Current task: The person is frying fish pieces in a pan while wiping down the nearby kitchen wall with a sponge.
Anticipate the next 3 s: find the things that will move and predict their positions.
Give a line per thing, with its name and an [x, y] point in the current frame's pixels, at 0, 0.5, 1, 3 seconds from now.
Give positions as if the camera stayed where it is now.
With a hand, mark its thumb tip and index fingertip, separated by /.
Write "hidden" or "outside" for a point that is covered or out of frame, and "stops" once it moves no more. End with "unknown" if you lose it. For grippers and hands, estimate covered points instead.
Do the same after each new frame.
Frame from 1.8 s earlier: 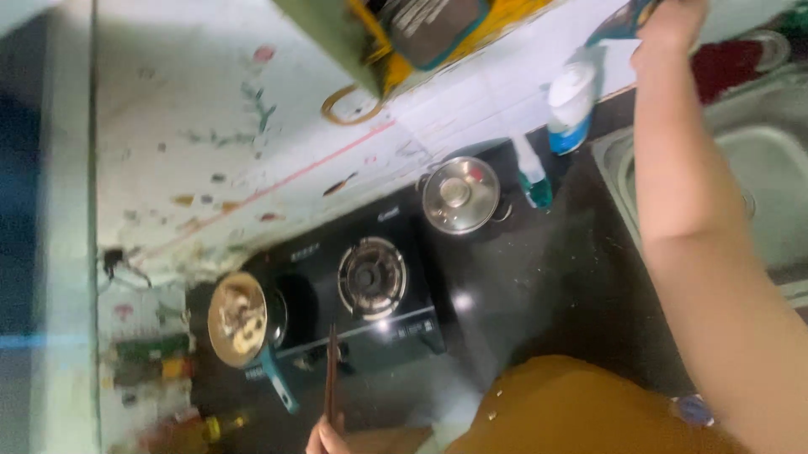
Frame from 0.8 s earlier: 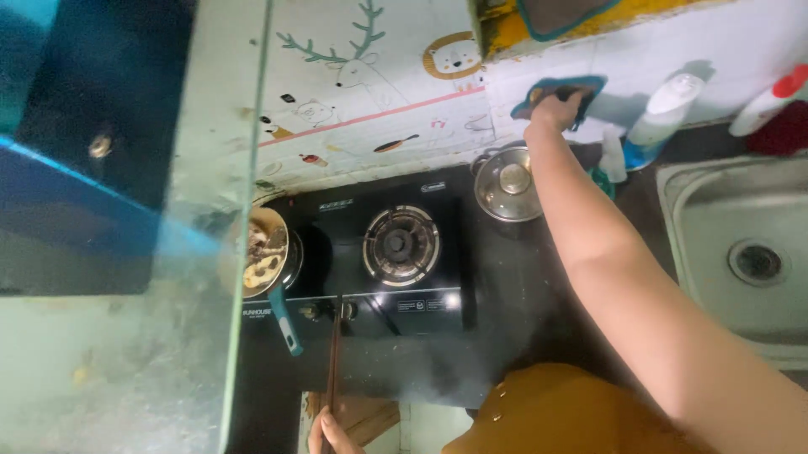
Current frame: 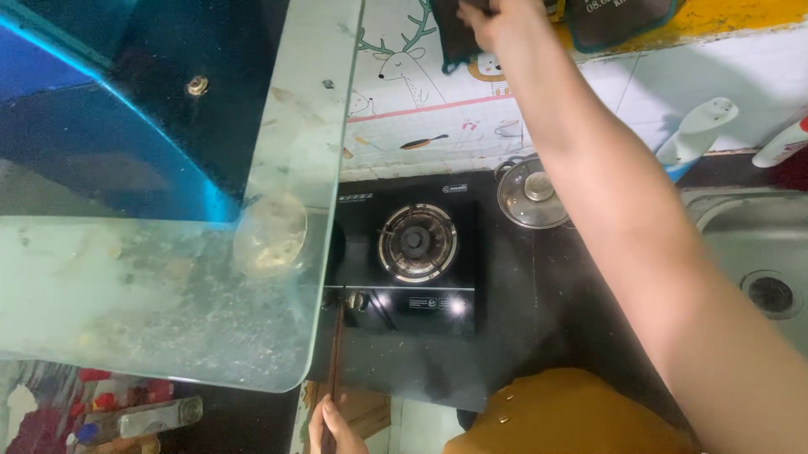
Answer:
gray pot holder with teal trim: [523, 113] [504, 114] [482, 116] [431, 50]
pair of brown wooden chopsticks: [336, 366] [333, 421] [328, 441] [323, 386]
left hand: [326, 406]/[326, 398] [329, 413]/[330, 406] [325, 429]/[324, 418] [310, 419]/[312, 414]

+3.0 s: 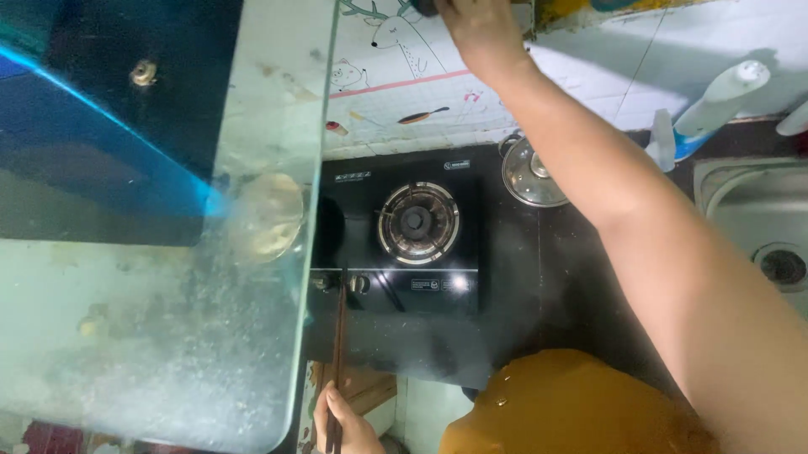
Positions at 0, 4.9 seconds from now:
gray pot holder with teal trim: [427, 6] outside
right hand: [453, 18]/[445, 4] outside

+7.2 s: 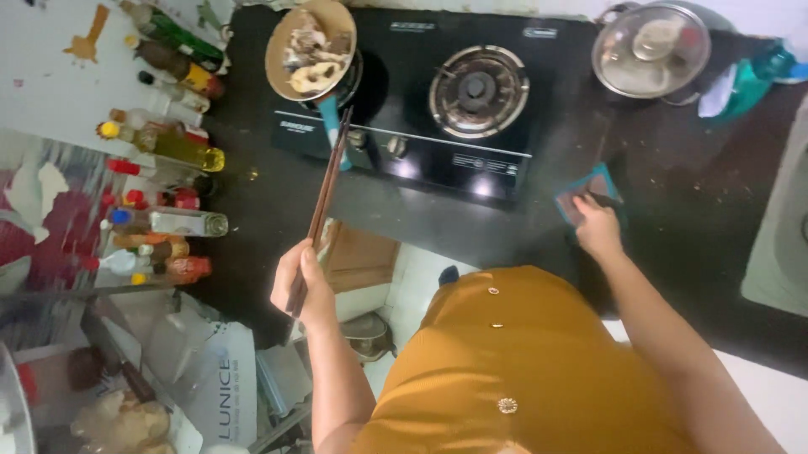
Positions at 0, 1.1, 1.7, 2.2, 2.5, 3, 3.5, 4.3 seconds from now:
pair of brown wooden chopsticks: [321, 212] [250, 133] [225, 124] [219, 111] [222, 102] [233, 109] [229, 113] [252, 78]
left hand: [304, 250]/[303, 242] [252, 155]/[245, 148] [210, 132]/[216, 130] [208, 113]/[213, 115] [209, 104]/[214, 106] [221, 111]/[227, 112] [206, 114]/[220, 115] [247, 77]/[248, 75]
right hand: [584, 222]/[573, 197] [536, 236]/[572, 209] stops

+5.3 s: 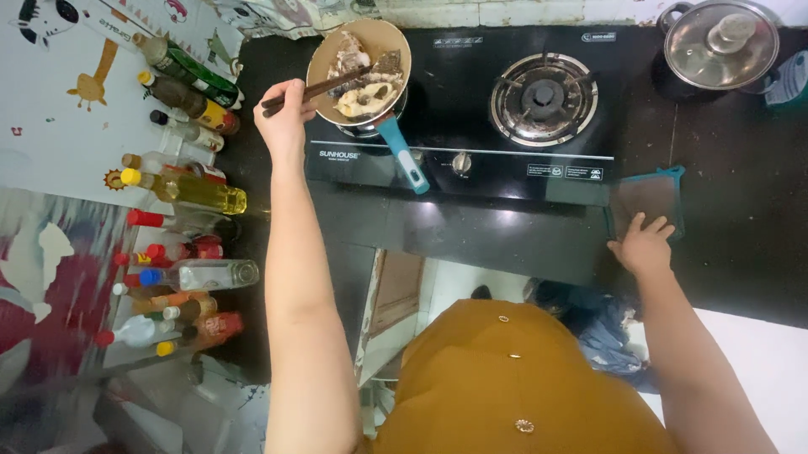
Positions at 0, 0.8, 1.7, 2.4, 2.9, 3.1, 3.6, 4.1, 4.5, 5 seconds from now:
pair of brown wooden chopsticks: [316, 90] [349, 111] [340, 160] [346, 134] [350, 121] [356, 111] [354, 113] [384, 129] [387, 130] [391, 128]
left hand: [296, 81]/[301, 83] [338, 113]/[337, 111] [349, 186]/[344, 181] [365, 161]/[358, 152] [368, 151]/[360, 139] [376, 142]/[367, 125] [373, 140]/[363, 126] [397, 163]/[390, 150] [398, 166]/[394, 153] [403, 166]/[396, 149]

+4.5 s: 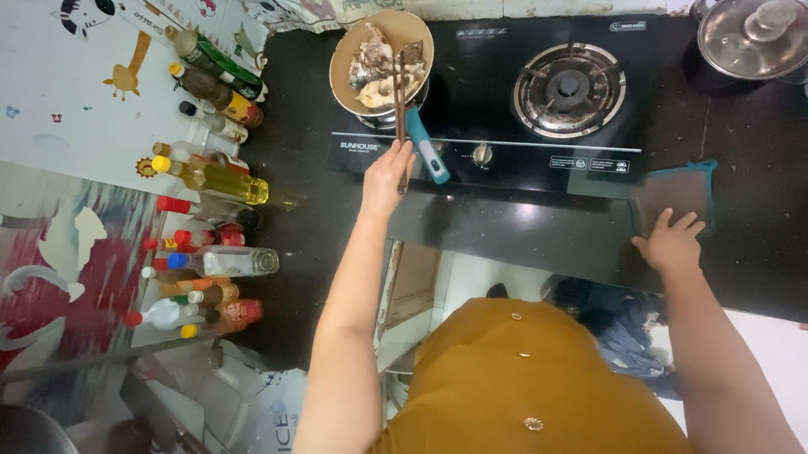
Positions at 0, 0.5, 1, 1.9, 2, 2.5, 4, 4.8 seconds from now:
pair of brown wooden chopsticks: [401, 120] [406, 118] [408, 118] [401, 114] [398, 116] [395, 120] [365, 148] [382, 115]
left hand: [412, 157]/[408, 143] [417, 157]/[411, 139] [415, 159]/[414, 144] [407, 146]/[404, 134] [403, 146]/[400, 135] [406, 149]/[402, 136] [374, 181]/[370, 171] [392, 146]/[387, 131]

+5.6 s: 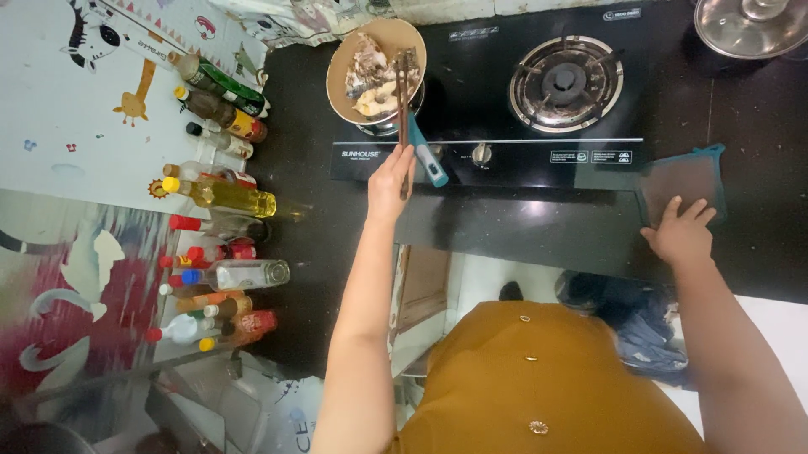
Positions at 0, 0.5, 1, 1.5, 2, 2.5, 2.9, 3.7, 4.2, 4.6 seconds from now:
pair of brown wooden chopsticks: [404, 124] [385, 127] [368, 137] [353, 158] [355, 166] [347, 193] [350, 192] [374, 206] [405, 223] [411, 243]
left hand: [413, 159]/[410, 147] [392, 153]/[388, 143] [379, 163]/[375, 155] [348, 183]/[350, 176] [343, 197]/[346, 188] [330, 231]/[337, 220] [333, 233]/[339, 223] [355, 251]/[363, 240] [391, 275]/[397, 262] [402, 296]/[404, 280]
right hand: [641, 229]/[679, 194] [641, 229]/[677, 193] [642, 228]/[679, 193] [641, 228]/[678, 191] [642, 229]/[679, 192] [646, 227]/[684, 191] [647, 225]/[684, 188] [645, 225]/[678, 187] [650, 218]/[670, 185] [654, 215]/[670, 190]

